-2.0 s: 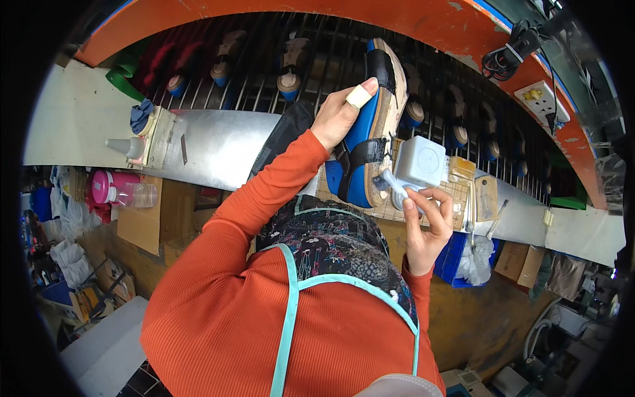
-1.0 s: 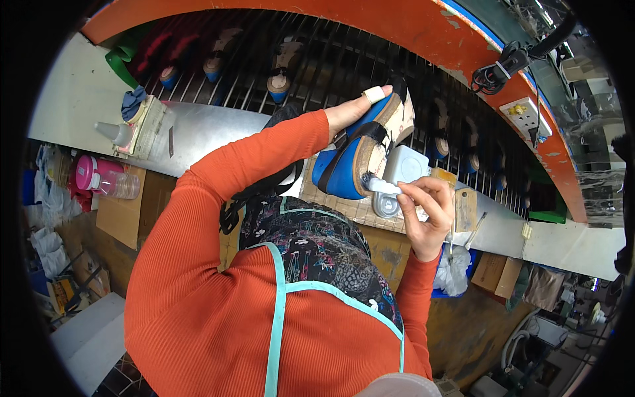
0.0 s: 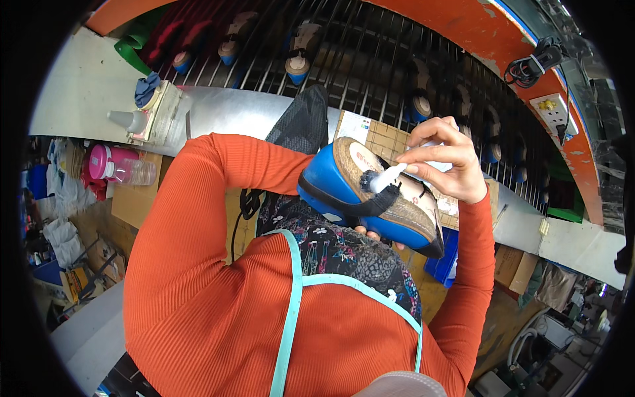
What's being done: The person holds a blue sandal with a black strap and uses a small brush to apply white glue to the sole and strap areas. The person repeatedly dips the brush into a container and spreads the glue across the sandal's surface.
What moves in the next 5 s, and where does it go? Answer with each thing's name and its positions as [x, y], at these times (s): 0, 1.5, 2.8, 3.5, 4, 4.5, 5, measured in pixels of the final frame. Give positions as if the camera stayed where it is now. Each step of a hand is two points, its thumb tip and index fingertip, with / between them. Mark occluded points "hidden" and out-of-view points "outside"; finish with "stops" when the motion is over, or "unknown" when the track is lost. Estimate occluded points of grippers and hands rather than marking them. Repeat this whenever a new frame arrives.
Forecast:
small white glue brush: [393, 173] [426, 104] hidden [418, 210] [415, 204] [408, 211] [466, 191]
blue sandal with black straps: [372, 197] [360, 116] [352, 64] stops
blue sandal with black straps: [419, 97] [419, 97] [419, 114] [397, 165] [342, 39] [367, 87] [445, 162]
left hand: [416, 194]/[398, 247] [340, 72]/[374, 96] [350, 101]/[362, 113] [350, 192]/[383, 115] [274, 104]/[305, 7] [353, 114]/[350, 51] [428, 140]/[443, 123]
right hand: [408, 173]/[403, 159] [428, 117]/[436, 108] [411, 99]/[422, 100] [421, 216]/[419, 218] [416, 206]/[418, 208] [412, 212]/[406, 213] [460, 207]/[474, 202]

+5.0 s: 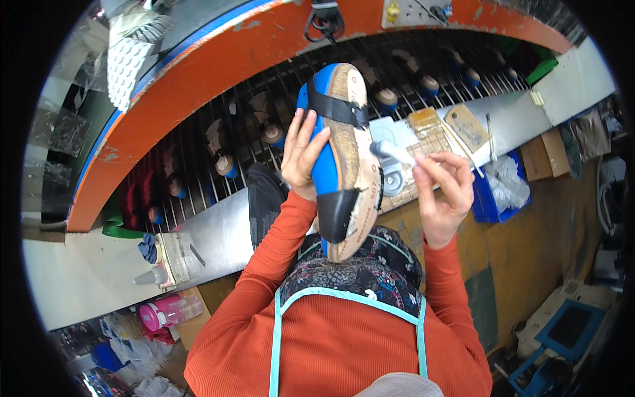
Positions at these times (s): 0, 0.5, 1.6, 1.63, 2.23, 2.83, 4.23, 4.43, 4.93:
small white glue brush: [402, 156] [372, 118] [376, 124] [376, 125] [376, 117] [362, 137] [357, 177] [355, 191] [367, 142]
blue sandal with black straps: [342, 161] [337, 161] [334, 163] [334, 163] [331, 160] [318, 153] [309, 158] stops
left hand: [337, 146]/[327, 127] [331, 160]/[330, 145] [329, 164]/[331, 151] [329, 164]/[331, 152] [326, 152]/[323, 138] [318, 151]/[317, 139] [304, 143]/[288, 129] [306, 144]/[283, 130] [305, 144]/[270, 127]
right hand: [410, 172]/[416, 159] [380, 133]/[383, 118] [393, 132]/[388, 117] [394, 132]/[389, 117] [392, 123]/[390, 108] [383, 154]/[381, 136] [373, 182]/[370, 171] [372, 193]/[370, 181] [385, 156]/[380, 147]

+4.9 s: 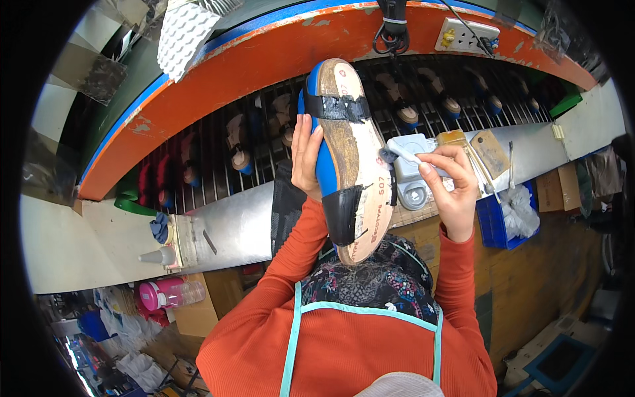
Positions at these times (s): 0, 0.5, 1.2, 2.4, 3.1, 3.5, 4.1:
small white glue brush: [407, 156] [402, 215] [404, 197] [403, 187] [397, 180] [403, 172] [399, 147]
blue sandal with black straps: [349, 161] [359, 162] [363, 158] [358, 151] [355, 146] [373, 150] [380, 155]
left hand: [348, 149]/[318, 126] [355, 148]/[341, 127] [357, 143]/[346, 120] [349, 147]/[341, 118] [343, 143]/[336, 115] [360, 145]/[353, 121] [381, 208]/[379, 165]
right hand: [422, 171]/[419, 162] [407, 223]/[408, 210] [409, 204]/[412, 191] [411, 200]/[410, 188] [404, 190]/[407, 177] [409, 181]/[410, 168] [405, 154]/[401, 141]

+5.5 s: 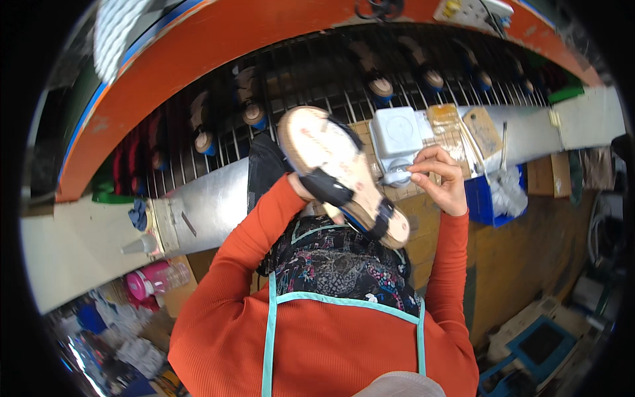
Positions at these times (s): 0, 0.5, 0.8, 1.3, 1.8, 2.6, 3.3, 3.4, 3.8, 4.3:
small white glue brush: [409, 168] [412, 179] [410, 185] [413, 158] [377, 111] [386, 120] [373, 164] [370, 164] [365, 130] [363, 156]
blue sandal with black straps: [339, 177] [251, 168] [256, 166] [350, 150] [343, 152] [348, 149] [339, 156] [338, 156] [335, 157] [333, 150]
left hand: [335, 206]/[354, 160] [201, 148]/[291, 126] [244, 145]/[298, 124] [313, 117]/[355, 107] [334, 151]/[348, 126] [329, 129]/[355, 126] [304, 105]/[353, 110] [303, 108]/[346, 112] [313, 122]/[343, 129] [305, 112]/[340, 110]
right hand: [410, 176]/[408, 165] [416, 182]/[415, 181] [415, 187]/[412, 191] [424, 166]/[431, 155] [389, 130]/[394, 114] [400, 131]/[403, 116] [387, 172]/[388, 159] [381, 175]/[382, 162] [379, 148]/[384, 133] [376, 168]/[378, 154]

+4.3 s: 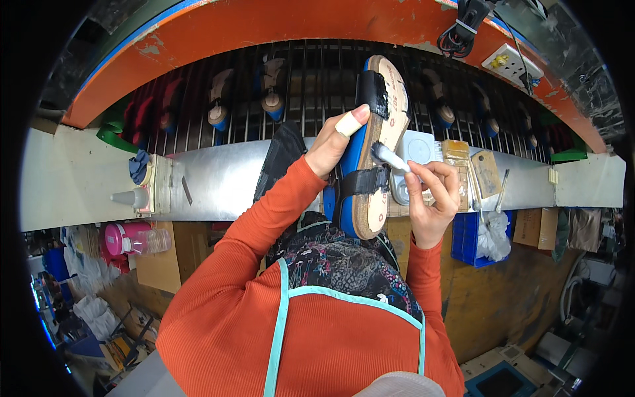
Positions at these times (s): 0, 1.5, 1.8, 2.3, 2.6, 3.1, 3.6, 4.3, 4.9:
small white glue brush: [396, 161] [390, 183] [389, 172] [393, 186] [391, 186] [358, 192] [361, 201] [362, 198] [414, 127]
blue sandal with black straps: [369, 149] [357, 139] [356, 139] [360, 149] [364, 162] [358, 208] [363, 223] [359, 140] [355, 156]
left hand: [359, 107]/[381, 117] [352, 96]/[361, 108] [352, 97]/[361, 113] [362, 90]/[380, 110] [368, 104]/[391, 119] [378, 175]/[401, 230] [384, 189]/[395, 256] [325, 92]/[377, 101] [331, 125]/[370, 129]
right hand: [404, 174]/[411, 162] [399, 196]/[403, 185] [401, 187]/[405, 175] [402, 195]/[405, 182] [402, 191]/[402, 178] [376, 185]/[368, 174] [381, 193]/[370, 184] [378, 206]/[377, 197] [420, 139]/[426, 129]

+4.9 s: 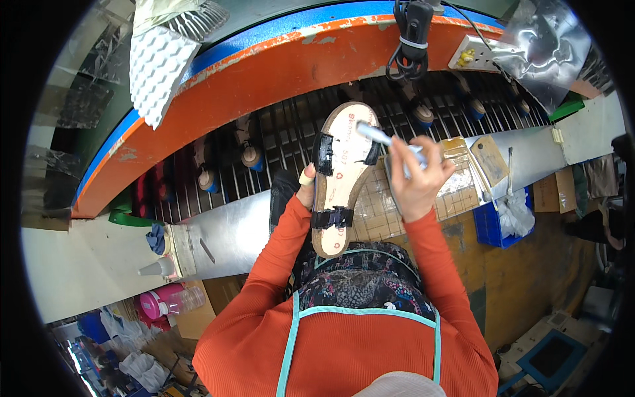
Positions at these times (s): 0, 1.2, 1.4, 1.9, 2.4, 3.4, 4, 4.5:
small white glue brush: [383, 139] [387, 94] [387, 90] [421, 202] [416, 196] [418, 160] [423, 113] [417, 133]
blue sandal with black straps: [342, 179] [290, 118] stops
blue sandal with black straps: hidden [371, 120] [371, 123] [327, 173] [255, 161] [381, 182] [381, 171] [373, 171]
left hand: [308, 161]/[350, 149] [310, 137]/[323, 148] [323, 130]/[340, 143] [308, 200]/[315, 141] [277, 217]/[225, 133] [377, 170]/[376, 161] [374, 168]/[377, 165] [368, 165]/[373, 163]
right hand: [392, 148]/[394, 137] [357, 115]/[364, 99] [373, 111]/[379, 105] [423, 203]/[425, 204] [417, 198]/[419, 197] [422, 173]/[424, 158] [432, 130]/[439, 115] [428, 145]/[430, 130]

